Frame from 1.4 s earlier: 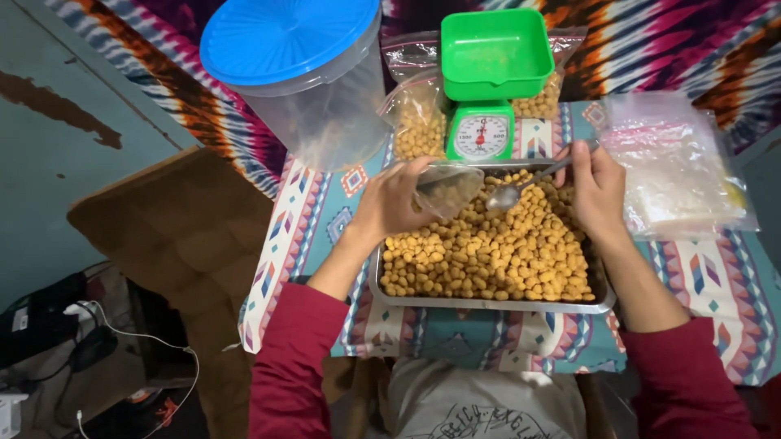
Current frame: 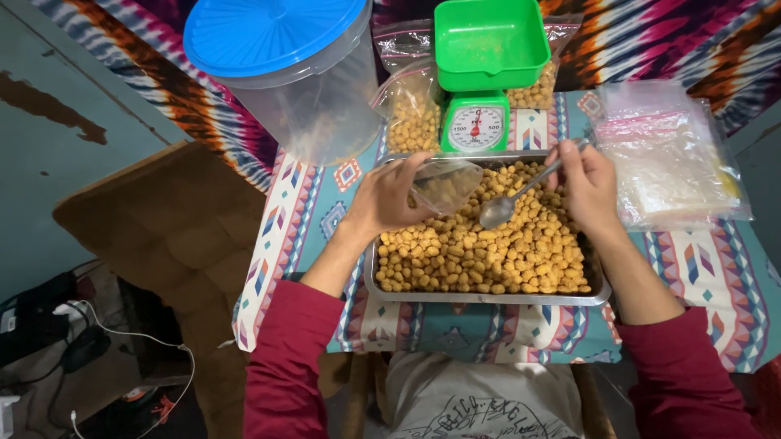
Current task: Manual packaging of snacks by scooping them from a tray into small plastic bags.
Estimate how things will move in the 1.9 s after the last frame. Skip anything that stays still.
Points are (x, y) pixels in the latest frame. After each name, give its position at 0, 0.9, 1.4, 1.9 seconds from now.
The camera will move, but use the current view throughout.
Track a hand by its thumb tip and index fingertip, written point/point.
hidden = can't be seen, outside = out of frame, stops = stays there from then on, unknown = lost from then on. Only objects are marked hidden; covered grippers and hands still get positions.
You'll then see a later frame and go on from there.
metal spoon: (527, 187) (528, 205) (531, 194) (540, 187)
right hand: (565, 143)/(544, 167) (557, 154)/(539, 176) (590, 144)/(556, 164) (580, 134)/(563, 157)

